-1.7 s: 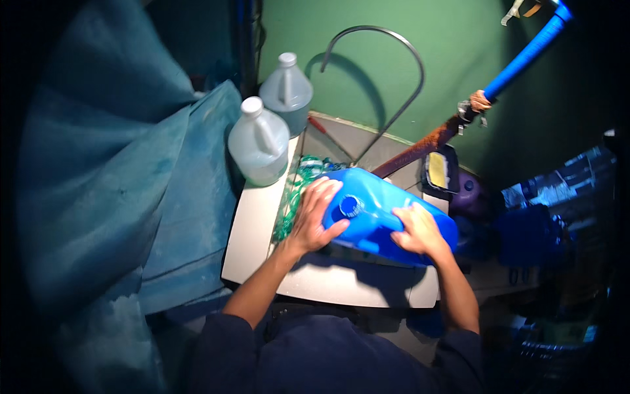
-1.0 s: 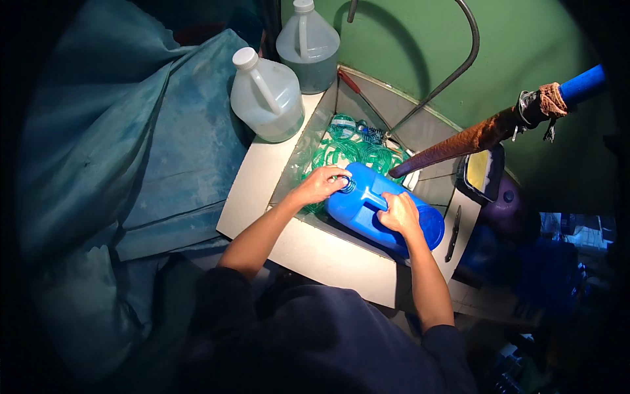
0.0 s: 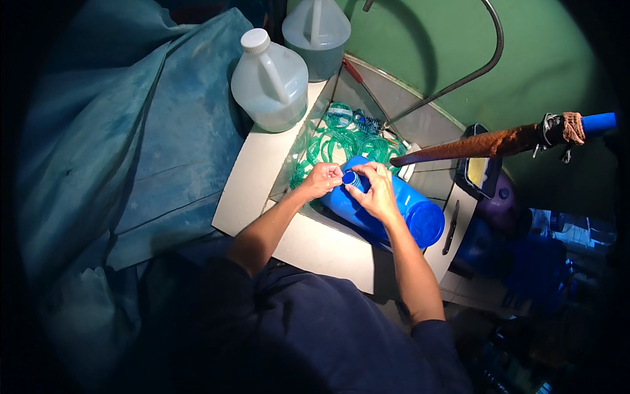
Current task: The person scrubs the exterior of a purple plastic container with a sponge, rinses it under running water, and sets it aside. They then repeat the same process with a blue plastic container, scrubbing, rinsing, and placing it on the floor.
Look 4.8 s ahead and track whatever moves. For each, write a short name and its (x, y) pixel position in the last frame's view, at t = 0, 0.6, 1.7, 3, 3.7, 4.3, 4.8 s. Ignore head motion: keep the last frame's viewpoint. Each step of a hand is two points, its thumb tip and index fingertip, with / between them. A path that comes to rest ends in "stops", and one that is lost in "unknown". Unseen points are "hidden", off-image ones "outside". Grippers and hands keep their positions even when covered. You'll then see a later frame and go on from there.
blue plastic water container: (380, 209) (381, 209) (374, 211) (382, 196) (381, 190) (385, 191) (375, 186)
yellow sponge: (477, 171) (477, 171) (477, 171) (477, 171) (476, 170) (390, 198) (400, 193)
blue hose with brown cloth filter: (507, 142) (507, 142) (507, 142) (483, 139) (506, 144) stops
clear plastic cap seal: (346, 179) (339, 183) (334, 174) hidden hidden hidden hidden
left hand: (342, 181)/(340, 182) (345, 187)/(345, 186) (334, 169)/(328, 176) (354, 173)/(363, 143) (374, 194)/(361, 173) (387, 188)/(387, 162) (365, 207)/(372, 191)
right hand: (348, 189)/(355, 170) (352, 192)/(353, 173) (348, 192)/(356, 159) (373, 142)/(373, 140) (469, 149)/(473, 146) (387, 171)/(389, 160) (384, 189)/(391, 180)

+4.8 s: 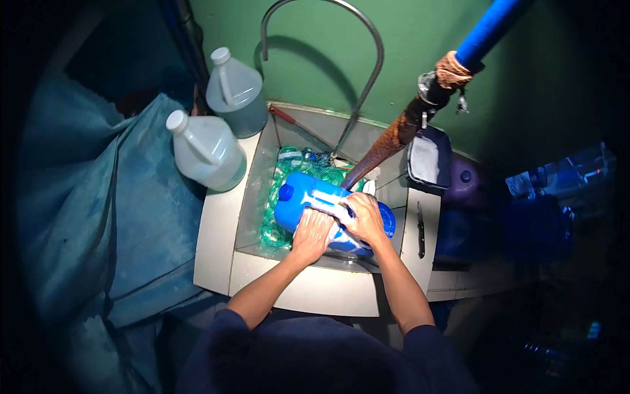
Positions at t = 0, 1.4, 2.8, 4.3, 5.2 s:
blue plastic water container: (330, 215) (338, 209) (322, 244) (344, 209) (351, 212)
large round blue lid: (384, 223) hidden (358, 301) (392, 206) (391, 208)
yellow sponge: (349, 214) (373, 237) (359, 202) (425, 158) (425, 158)
left hand: (326, 237)/(328, 220) (350, 227)/(355, 213) (325, 305)/(297, 287) (335, 201)/(324, 187) (313, 189)/(304, 182)
right hand: (337, 215)/(341, 204) (369, 244)/(368, 219) (350, 206)/(345, 205) (355, 206)/(371, 181) (321, 168)/(323, 176)

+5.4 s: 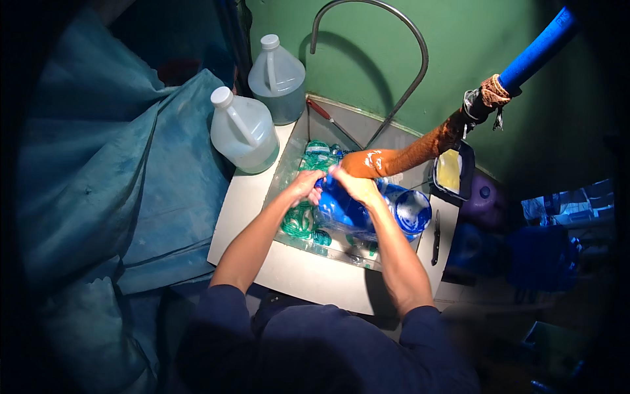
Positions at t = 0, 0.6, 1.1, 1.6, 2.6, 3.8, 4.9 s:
blue plastic water container: (366, 211) (367, 215) (373, 213) (379, 214) (347, 202) (349, 204) (349, 197)
large round blue lid: (411, 211) (411, 211) (411, 211) (411, 211) (381, 177) (393, 200) (391, 198)
blue hose with brown cloth filter: (431, 145) (423, 141) (423, 146) (421, 144) (418, 150) (421, 148) (437, 158)
left hand: (324, 169)/(325, 180) (324, 193)/(328, 183) (330, 189)/(330, 180) (345, 200)/(349, 182) (353, 194)/(332, 183) (347, 203)/(340, 194) (354, 193)/(347, 184)
right hand: (334, 170)/(337, 176) (334, 182)/(333, 175) (349, 181)/(351, 178) (353, 176)/(356, 176) (397, 199)/(402, 197) (364, 189)/(370, 189) (386, 214)/(391, 201)

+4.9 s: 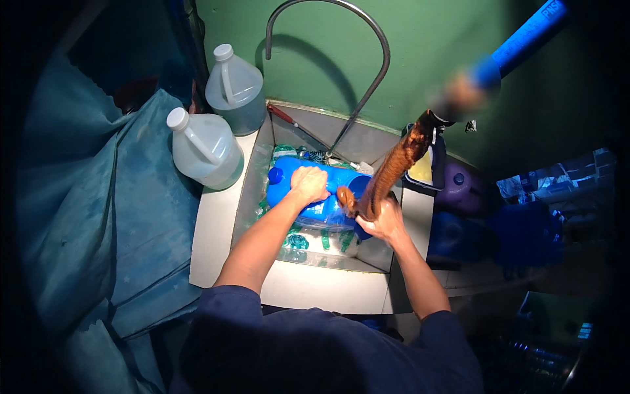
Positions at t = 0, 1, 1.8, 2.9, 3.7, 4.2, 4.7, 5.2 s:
blue plastic water container: (321, 200) (314, 213) (403, 198) (405, 250) (412, 222) (400, 236) (380, 214) (385, 203)
large round blue lid: (363, 196) (341, 247) stops
blue hose with brown cloth filter: (407, 153) (384, 145) (430, 127) stops
left hand: (325, 195)/(317, 187) (314, 212)/(294, 200) (314, 171)/(324, 173) (338, 189)/(329, 215) (336, 106)/(345, 103) (320, 168)/(331, 170) (313, 199)/(322, 199) (248, 181)/(257, 165)
right hand: (360, 214)/(363, 200) (403, 187)/(399, 177) (471, 242)/(457, 192) (484, 273)/(474, 226) (452, 299)/(432, 287) (439, 347)/(485, 306) (348, 327)/(417, 265) (459, 297)/(453, 273)

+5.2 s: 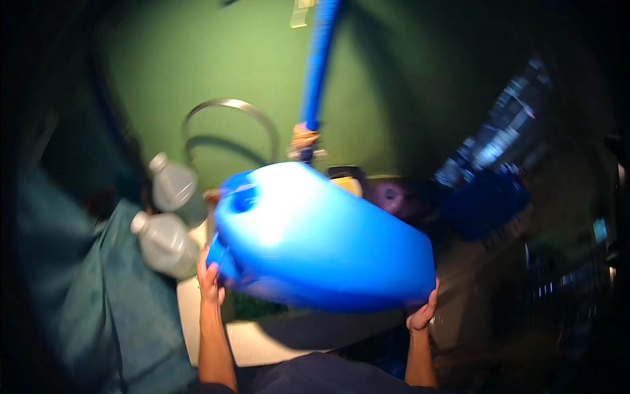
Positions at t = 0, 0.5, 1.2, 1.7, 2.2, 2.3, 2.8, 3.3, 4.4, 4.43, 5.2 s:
blue plastic water container: (320, 241) (284, 273) (284, 256) (293, 265) (298, 258) (307, 252) (367, 258) (343, 263) (326, 258) (332, 257) (393, 277)
blue hose with brown cloth filter: (305, 158) (305, 158) (306, 203) (290, 194) (297, 190) stops
left hand: (208, 261)/(212, 248) (287, 280)/(260, 268) (273, 254)/(253, 255) (285, 267)/(263, 258) (290, 251)/(264, 240) (297, 243)/(266, 232) (312, 236)/(294, 202) (237, 212)/(248, 203) (290, 255)/(293, 264) (284, 252)/(287, 262) (327, 246)/(332, 246)
right hand: (430, 288)/(414, 272) (303, 217)/(296, 207) (287, 255)/(294, 242) (271, 217)/(270, 208) (339, 241)/(336, 227) (393, 230)/(377, 224) (407, 295)/(397, 291) (400, 318)/(400, 309) (383, 322)/(423, 267) (415, 321)/(449, 270) (441, 283)/(457, 242)

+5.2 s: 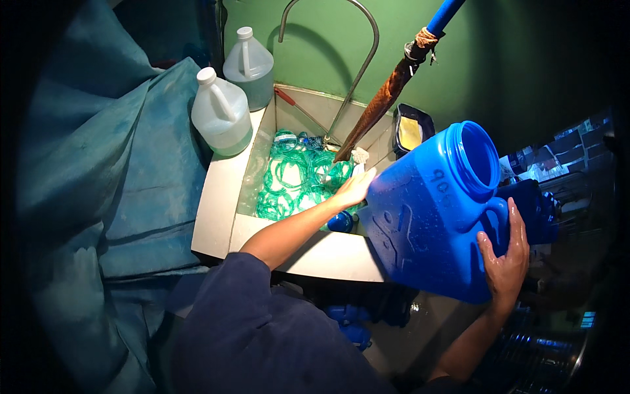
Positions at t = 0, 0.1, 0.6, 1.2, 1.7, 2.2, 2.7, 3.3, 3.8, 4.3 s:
blue plastic water container: (438, 219) (437, 221) (437, 219) (441, 221) (446, 223) (460, 237) (438, 217) (437, 212) (459, 226) (468, 243)
large round blue lid: (340, 222) (340, 222) (340, 222) (340, 222) (340, 222) (335, 231) (333, 164) (317, 192) (458, 156) (473, 188)
left hand: (383, 167)/(384, 173) (367, 190)/(360, 195) (371, 205)/(364, 202) (365, 215)/(369, 210) (305, 215)/(306, 214) (329, 238)/(330, 238) (330, 171)/(329, 173) (309, 178)/(309, 186) (470, 128)/(437, 114) (462, 191)/(491, 173)
right hand: (485, 239)/(511, 204) (488, 233)/(512, 201) (496, 243)/(518, 212) (509, 254)/(528, 229) (505, 253)/(537, 235) (517, 285)/(543, 275) (495, 242)/(524, 224) (499, 246)/(519, 224) (485, 233)/(504, 205) (476, 222)/(494, 194)

